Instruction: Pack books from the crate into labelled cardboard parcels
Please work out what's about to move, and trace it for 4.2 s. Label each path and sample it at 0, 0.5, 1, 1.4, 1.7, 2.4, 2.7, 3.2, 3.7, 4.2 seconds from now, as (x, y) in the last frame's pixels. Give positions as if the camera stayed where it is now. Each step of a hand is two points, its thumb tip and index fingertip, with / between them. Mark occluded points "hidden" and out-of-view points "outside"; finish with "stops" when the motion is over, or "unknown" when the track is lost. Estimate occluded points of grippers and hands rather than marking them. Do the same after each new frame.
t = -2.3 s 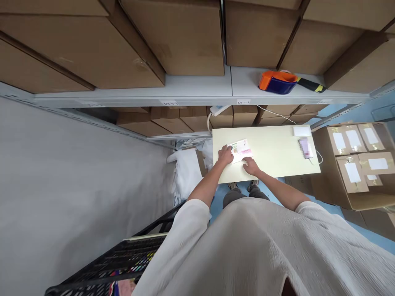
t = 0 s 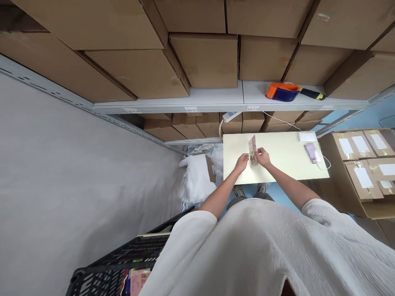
small white and pink illustrated book: (252, 151) (240, 155) (241, 155) (252, 149) (250, 148) (244, 153) (235, 149) (233, 146) stops
left hand: (248, 158)/(250, 154) (238, 163)/(234, 157) (240, 166)/(236, 159) (253, 159)/(251, 156) (247, 151)/(248, 150) (242, 171)/(243, 162) (235, 171)/(235, 159) (234, 166)/(233, 156) (243, 161)/(243, 154) (252, 159)/(253, 153)
right hand: (256, 152)/(255, 152) (246, 165)/(245, 162) (248, 162)/(250, 159) (257, 154)/(260, 154) (250, 152)/(250, 156) (248, 169)/(247, 163) (242, 169)/(241, 161) (238, 169)/(238, 159) (272, 129)/(274, 118) (286, 98)/(286, 91)

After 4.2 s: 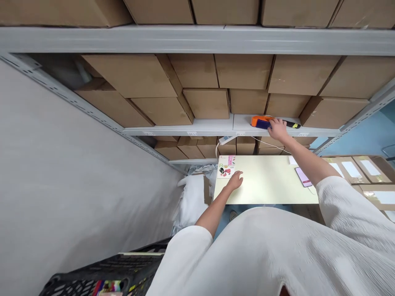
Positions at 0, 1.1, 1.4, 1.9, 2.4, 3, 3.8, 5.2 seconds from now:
orange and blue tape dispenser: (262, 122) (292, 176) (294, 180) (295, 177) (298, 181) stops
left hand: (242, 178)/(244, 173) (265, 193)/(267, 189) (264, 194)/(266, 191) (262, 193)/(263, 189) (233, 196)/(235, 190) (198, 212)/(195, 206) (203, 214)/(202, 213) unknown
right hand: (266, 126)/(267, 121) (293, 184)/(292, 181) (295, 187)/(295, 184) (289, 181)/(290, 179) (251, 177)/(250, 174) (204, 194)/(204, 191) (203, 201)/(203, 202) (195, 213)/(194, 211)

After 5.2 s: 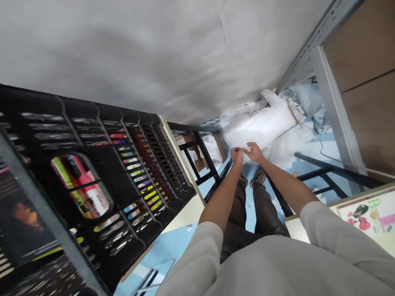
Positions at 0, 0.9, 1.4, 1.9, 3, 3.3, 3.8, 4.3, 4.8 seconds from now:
thin white foam wrapping sheet: (256, 129) (258, 130) (261, 129) (263, 132) (296, 144) (325, 162) (328, 215) (314, 230) (311, 230)
right hand: (243, 149)/(245, 145) (260, 142)/(259, 140) (256, 143)/(258, 142) (279, 137)/(276, 135) (336, 171)/(330, 156) (392, 225)/(384, 202) (360, 282)/(362, 265) (338, 291)/(340, 274) (336, 288)/(336, 274)

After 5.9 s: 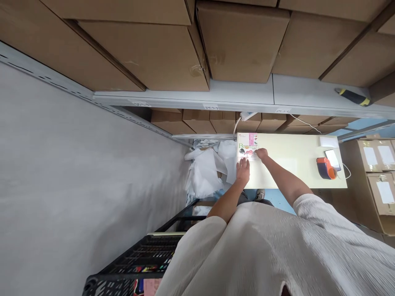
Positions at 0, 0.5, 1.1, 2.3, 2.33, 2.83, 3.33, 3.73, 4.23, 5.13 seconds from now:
small white and pink illustrated book: (248, 146) (247, 146) (275, 148) (272, 170) (272, 170) (272, 171) (272, 169) (273, 171) (279, 168) (281, 170)
thin white foam wrapping sheet: (253, 172) (252, 172) (256, 169) (274, 171) (274, 171) (271, 171) (266, 170) (268, 170) (275, 169) (276, 169)
left hand: (248, 173)/(250, 159) (248, 172)/(250, 158) (248, 173)/(247, 159) (266, 186)/(263, 170) (266, 186)/(263, 170) (265, 184)/(263, 171) (265, 181)/(269, 171) (268, 182)/(270, 174) (278, 178)/(276, 170) (274, 173)/(273, 173)
right hand: (254, 151)/(255, 150) (255, 150)/(256, 151) (283, 153)/(280, 152) (290, 174)/(293, 172) (290, 175)/(293, 171) (283, 176)/(282, 170) (269, 175)/(266, 169) (279, 174)/(278, 172) (283, 171)/(282, 170) (283, 166)/(278, 170)

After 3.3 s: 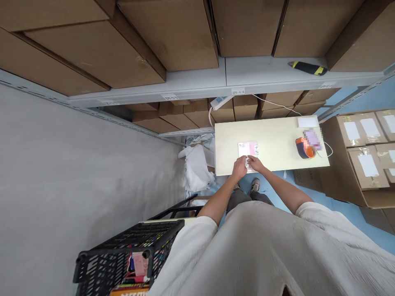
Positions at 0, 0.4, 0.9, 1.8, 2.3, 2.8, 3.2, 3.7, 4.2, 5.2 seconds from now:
small white and pink illustrated book: (248, 155) (250, 156) (255, 153) (254, 154) (250, 155) (250, 155) (266, 151) (265, 151) (253, 154) (253, 155)
thin white foam wrapping sheet: (245, 157) (247, 157) (254, 155) (252, 155) (248, 156) (249, 155) (264, 151) (263, 151) (252, 155) (248, 156)
left hand: (243, 167)/(247, 158) (247, 168)/(250, 160) (256, 163)/(255, 156) (251, 159)/(251, 158) (241, 162)/(239, 156) (246, 165)/(243, 158) (263, 163)/(261, 156) (255, 155)/(256, 154) unknown
right hand: (248, 161)/(245, 157) (259, 160)/(259, 158) (261, 156)/(261, 155) (257, 150)/(253, 154) (258, 156)/(256, 155) (258, 156)/(258, 155) (275, 152)/(275, 151) (270, 146)/(270, 152) (262, 158)/(262, 156) (258, 159)/(263, 157)

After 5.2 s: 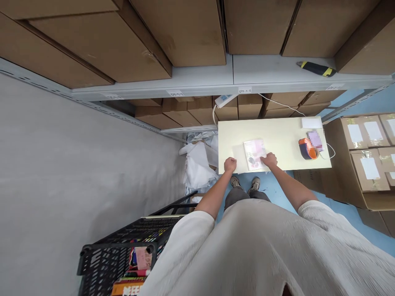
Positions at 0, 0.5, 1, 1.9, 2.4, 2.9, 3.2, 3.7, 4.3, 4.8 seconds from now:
small white and pink illustrated book: (255, 155) (251, 154) (233, 156) (232, 149) (227, 134) (227, 135) (231, 135) stops
thin white foam wrapping sheet: (250, 155) (247, 154) (233, 156) (232, 149) (227, 134) (227, 135) (231, 135) stops
left hand: (235, 161)/(236, 161) (234, 158)/(235, 157) (223, 157)/(224, 157) (227, 157)/(225, 152) (226, 146)/(226, 140) (229, 153)/(229, 147) (230, 156)/(230, 149) (237, 172)/(235, 163) (227, 221)/(220, 213) outside
right hand: (260, 158)/(265, 156) (255, 157)/(260, 157) (243, 159)/(243, 158) (241, 151)/(243, 151) unknown

